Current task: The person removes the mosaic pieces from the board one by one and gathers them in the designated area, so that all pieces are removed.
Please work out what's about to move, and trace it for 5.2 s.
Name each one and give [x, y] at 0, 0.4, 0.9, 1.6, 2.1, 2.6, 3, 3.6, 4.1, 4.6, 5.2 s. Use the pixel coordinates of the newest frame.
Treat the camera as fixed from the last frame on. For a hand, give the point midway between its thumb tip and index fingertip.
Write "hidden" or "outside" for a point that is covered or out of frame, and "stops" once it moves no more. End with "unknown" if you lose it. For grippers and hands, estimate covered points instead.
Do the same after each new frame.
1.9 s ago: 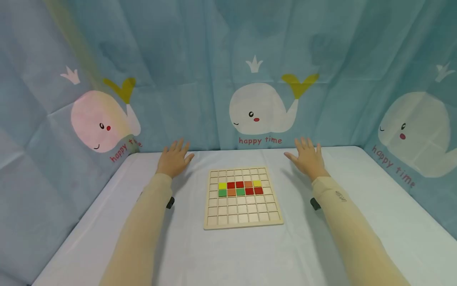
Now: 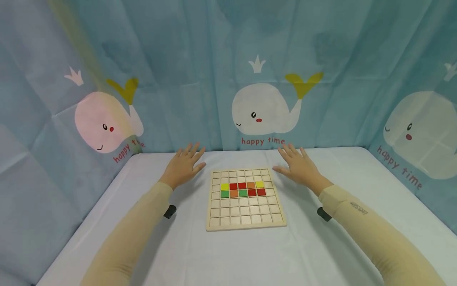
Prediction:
left hand: [199, 157] [201, 159] [204, 162] [205, 161] [209, 166] [207, 174] [206, 180] [207, 186] stops
right hand: [273, 158] [270, 160] [269, 159] [262, 166] [260, 171] [258, 179] stops

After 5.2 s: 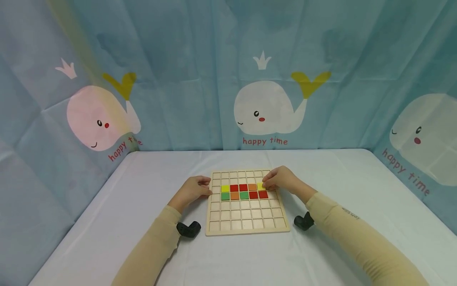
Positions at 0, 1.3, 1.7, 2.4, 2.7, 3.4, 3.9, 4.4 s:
yellow square tile: [261, 187] [274, 181] [281, 180] [290, 179] stops
right hand: [259, 185] [272, 179] [279, 177] [288, 175] [288, 176] [287, 177] [287, 178] [284, 170]

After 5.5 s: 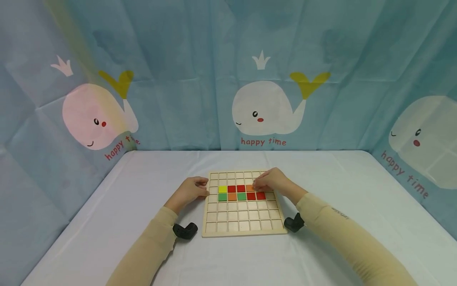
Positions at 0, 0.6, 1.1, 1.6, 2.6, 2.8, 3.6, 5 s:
orange square tile: [250, 188] [250, 188] [250, 188] [250, 187] [284, 177] [289, 178] [303, 178] [300, 180]
right hand: [249, 185] [248, 186] [248, 185] [248, 185] [283, 175] [288, 177] [302, 177] [303, 178]

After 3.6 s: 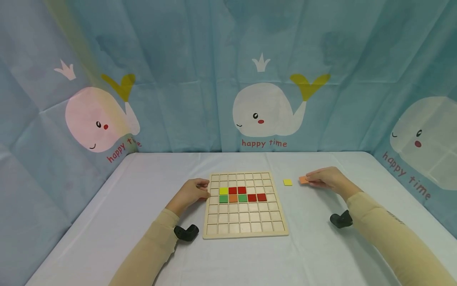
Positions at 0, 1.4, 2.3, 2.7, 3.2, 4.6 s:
right hand: [303, 178] [304, 179] [272, 173] [259, 176] [249, 182] [241, 186]

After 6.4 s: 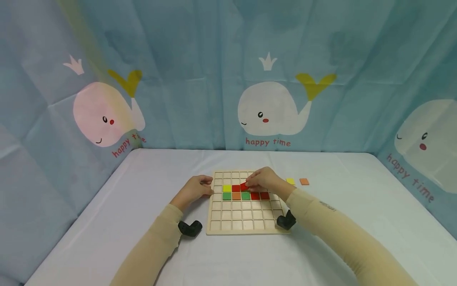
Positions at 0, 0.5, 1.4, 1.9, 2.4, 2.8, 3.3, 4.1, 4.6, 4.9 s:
red square tile: [245, 187] [246, 183] [263, 178] [278, 178] [291, 176] [301, 177] [311, 176] [318, 181] stops
right hand: [241, 183] [243, 181] [261, 175] [277, 174] [290, 173] [300, 173] [310, 172] [319, 177] stops

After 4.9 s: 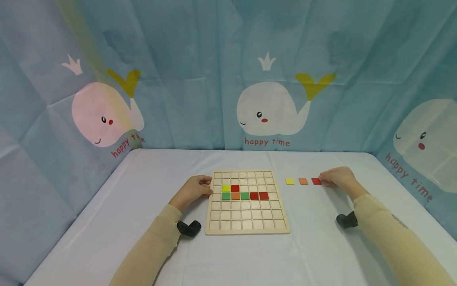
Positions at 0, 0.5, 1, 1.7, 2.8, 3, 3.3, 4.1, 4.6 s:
red square tile: [235, 188] [235, 188] [235, 188] [235, 188] [235, 188] [235, 188] [235, 187] [238, 184] [254, 183]
right hand: [319, 177] [287, 174] [265, 176] [243, 184] [233, 187] [233, 185] [233, 185] [236, 181] [252, 180]

